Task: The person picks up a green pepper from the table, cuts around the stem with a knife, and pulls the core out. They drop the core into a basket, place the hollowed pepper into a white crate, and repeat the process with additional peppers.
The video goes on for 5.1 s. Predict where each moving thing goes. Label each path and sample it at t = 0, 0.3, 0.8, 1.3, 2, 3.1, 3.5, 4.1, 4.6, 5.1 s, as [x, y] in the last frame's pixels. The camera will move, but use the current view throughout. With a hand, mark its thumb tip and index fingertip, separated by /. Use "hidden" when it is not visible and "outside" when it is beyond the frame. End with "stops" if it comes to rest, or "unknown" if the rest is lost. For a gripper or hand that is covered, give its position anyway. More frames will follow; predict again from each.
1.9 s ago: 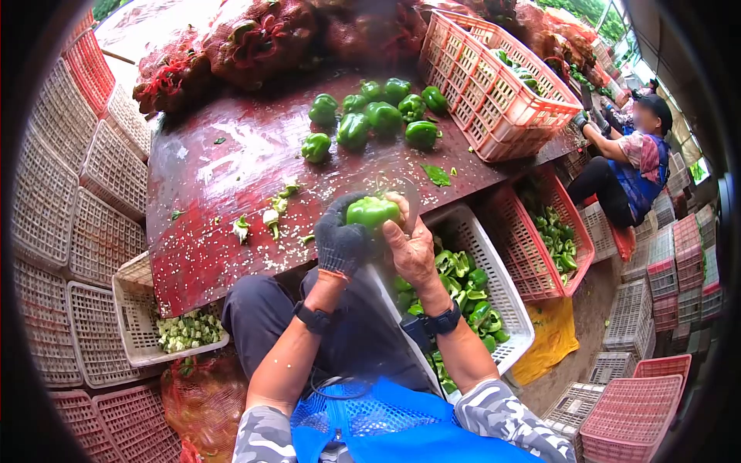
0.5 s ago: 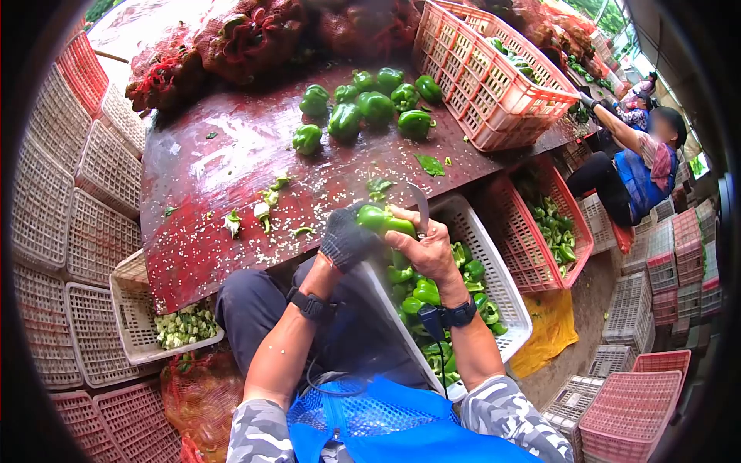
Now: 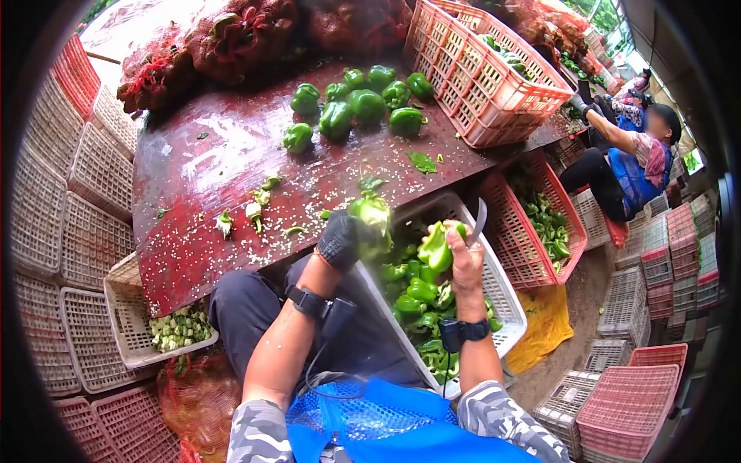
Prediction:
curved knife: [479, 220] [451, 225] [397, 234] [403, 215] [384, 181] hidden hidden [361, 201] [365, 233] [370, 224]
green bell pepper: [370, 220] [391, 237] [376, 232] [376, 221] [369, 201] hidden hidden hidden hidden hidden
green bell pepper: [405, 122] [405, 122] [405, 122] [405, 122] [405, 122] [380, 126] [329, 204] [335, 212] [338, 206] [343, 206]
left hand: [374, 241]/[378, 225] [381, 252]/[382, 249] [373, 251]/[376, 249] [378, 237]/[375, 239] [372, 210]/[374, 194] [277, 179]/[259, 155] [339, 215]/[338, 190] [348, 216]/[342, 196] [336, 208]/[336, 196] [351, 205]/[352, 193]
right hand: [447, 233]/[443, 224] [398, 264]/[410, 219] [388, 248]/[384, 226] [389, 231]/[388, 219] [379, 215]/[374, 188] [376, 141]/[380, 118] [347, 238]/[339, 178] [368, 214]/[365, 231] [369, 245]/[369, 266] [361, 216]/[358, 190]

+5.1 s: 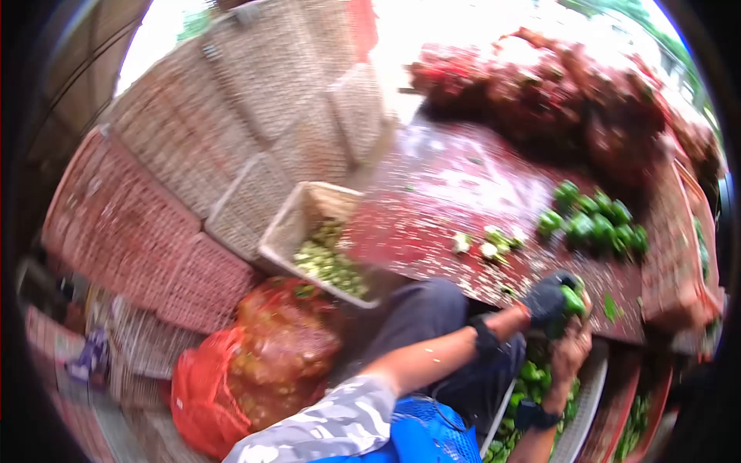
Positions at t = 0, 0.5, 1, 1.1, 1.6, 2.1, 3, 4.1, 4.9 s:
curved knife: [573, 325] [582, 321] [592, 316] [592, 314] hidden hidden [624, 382] [599, 353] [576, 288]
green bell pepper: [570, 301] [567, 302] [568, 300] [567, 298] [569, 312] [580, 321] [555, 308] [558, 360] hidden
left hand: [575, 304]/[579, 296] [567, 302]/[564, 293] [565, 304]/[562, 299] [565, 304]/[561, 298] [567, 303]/[563, 298] [558, 302]/[554, 296] [554, 289]/[559, 283] [564, 349]/[560, 347] [534, 275]/[537, 273]
right hand: [575, 315]/[581, 297] [564, 322]/[577, 295] [560, 321]/[583, 292] [560, 322]/[585, 291] [561, 327]/[592, 295] [561, 324]/[568, 308] [601, 364]/[608, 359] [576, 352]/[585, 343] [552, 302]/[558, 287]

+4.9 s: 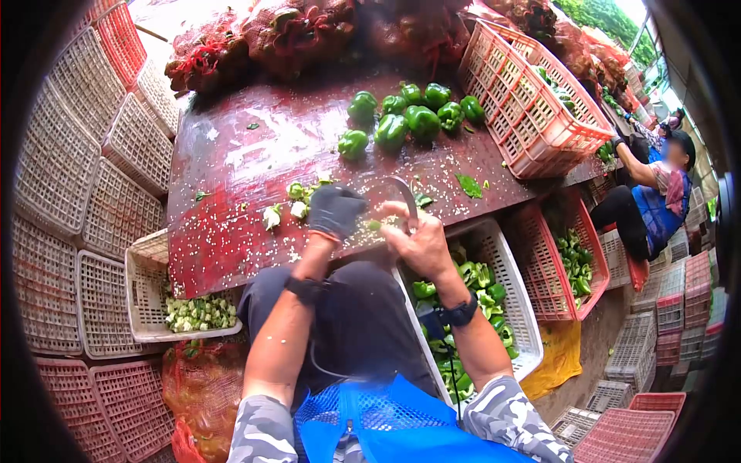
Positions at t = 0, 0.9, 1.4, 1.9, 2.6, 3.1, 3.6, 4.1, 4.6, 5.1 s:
curved knife: [408, 200] [386, 156] [392, 204] [398, 245] [444, 221] [444, 227] [483, 241] [472, 242] [461, 242] [448, 242]
green bell pepper: [352, 144] [353, 174] [359, 203] [371, 200] [401, 226] [396, 232] [406, 230] [417, 248] [414, 244] [419, 232]
left hand: [357, 209]/[360, 204] [370, 187]/[342, 149] [370, 208]/[370, 193] [386, 203]/[386, 203] [410, 230]/[408, 210] [406, 231]/[402, 216] [411, 239]/[407, 229] [418, 262]/[418, 261] [414, 263]/[411, 259] [421, 255]/[414, 250]
right hand: [386, 230]/[386, 210] [355, 172]/[355, 171] [394, 216]/[382, 236] [404, 257]/[396, 270] [418, 240]/[421, 212] [416, 244]/[417, 223] [449, 248]/[448, 238] [439, 270]/[442, 236] [435, 259]/[430, 241] [445, 246]/[445, 228]

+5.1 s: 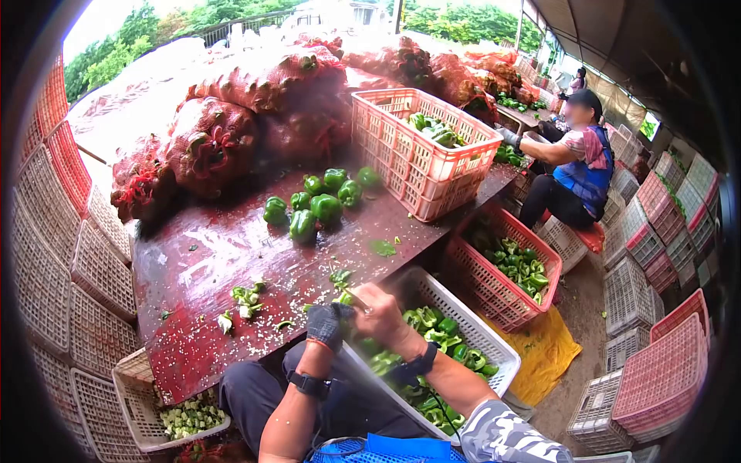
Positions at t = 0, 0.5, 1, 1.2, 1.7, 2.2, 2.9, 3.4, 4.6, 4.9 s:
curved knife: [357, 301] [416, 270] [370, 294] [369, 291] [362, 294] [366, 299] hidden hidden [322, 266] [322, 278]
green bell pepper: [343, 301] [389, 291] [358, 314] [352, 311] [341, 310] [287, 288] hidden hidden hidden hidden
green bell pepper: [302, 226] [302, 226] [302, 226] [302, 226] [302, 226] [302, 226] [302, 226] [302, 226] [304, 280] [294, 281]
green leaf: [382, 248] [382, 248] [382, 248] [382, 248] [382, 248] [382, 248] [363, 254] [249, 274] stops
small green pepper scraps: [339, 279] [339, 279] [339, 279] [339, 279] [339, 279] [339, 279] [340, 279] [254, 281] [251, 281] hidden
left hand: [350, 319]/[343, 317] [377, 311]/[379, 296] [357, 325]/[353, 324] [359, 321]/[352, 321] [340, 314]/[334, 314] [290, 290]/[284, 289] [221, 285]/[213, 275] [217, 285]/[213, 274] [308, 290]/[293, 268] [297, 293]/[279, 269]
right hand: [357, 305]/[348, 291] [389, 295]/[385, 285] [356, 324]/[347, 312] [351, 319]/[345, 307] [340, 315]/[334, 305] [359, 322]/[355, 315] [351, 272]/[365, 249] [263, 279]/[262, 270] [304, 296]/[303, 264] [306, 295]/[315, 279]

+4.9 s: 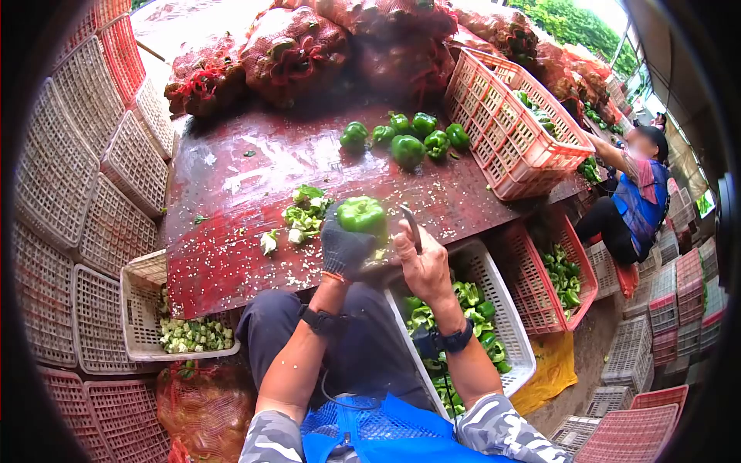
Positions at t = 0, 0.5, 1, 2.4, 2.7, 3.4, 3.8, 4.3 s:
curved knife: [412, 227] [399, 248] [434, 238] [491, 261] hidden hidden hidden hidden
green bell pepper: [361, 218] [368, 225] [387, 232] [411, 267] [404, 262] [395, 287] [395, 285] [402, 281]
left hand: [372, 233]/[358, 202] [379, 237]/[362, 205] [390, 247]/[396, 218] [407, 257]/[410, 254] [409, 254]/[419, 249] [398, 288]/[403, 281] [386, 284]/[386, 281] [395, 288]/[392, 284]
right hand: [392, 241]/[400, 225] [391, 251]/[391, 262] [419, 260]/[424, 225] [452, 274]/[452, 255] [472, 296]/[481, 271] [423, 299]/[430, 275] [425, 292]/[430, 270] [433, 287]/[438, 267]

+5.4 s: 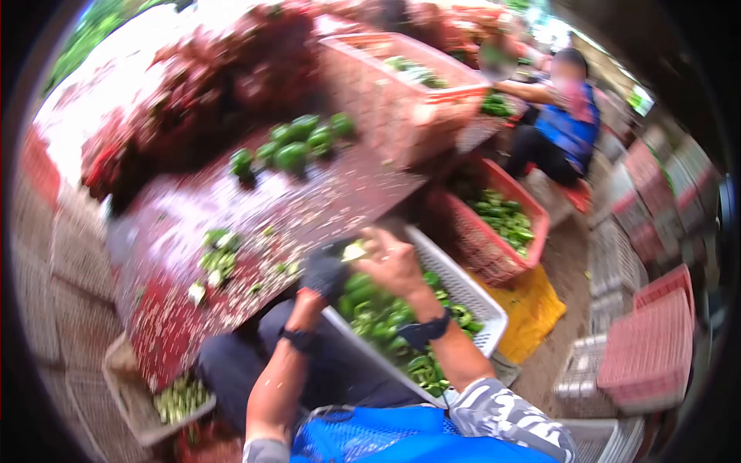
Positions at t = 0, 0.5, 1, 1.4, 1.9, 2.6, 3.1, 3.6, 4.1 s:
curved knife: hidden [324, 252] [317, 266] hidden hidden hidden hidden [326, 253] [307, 270]
large green bell pepper: [292, 157] [292, 157] [292, 157] [292, 157] [294, 156] [294, 244] [302, 258] [279, 262] [293, 261]
left hand: [356, 265]/[356, 246] [323, 272]/[315, 273] [228, 241]/[227, 237] [204, 244]/[189, 233] [213, 245]/[202, 229] [297, 257]/[288, 224] [315, 278]/[305, 244] [286, 256]/[279, 244] [289, 263]/[281, 245]
right hand: [359, 262]/[366, 231] [322, 273]/[317, 262] [319, 286]/[323, 278] [284, 185]/[301, 155] [290, 169]/[303, 144] [326, 234]/[300, 247] [343, 246]/[310, 266] [319, 265]/[323, 274] [299, 289]/[326, 288]

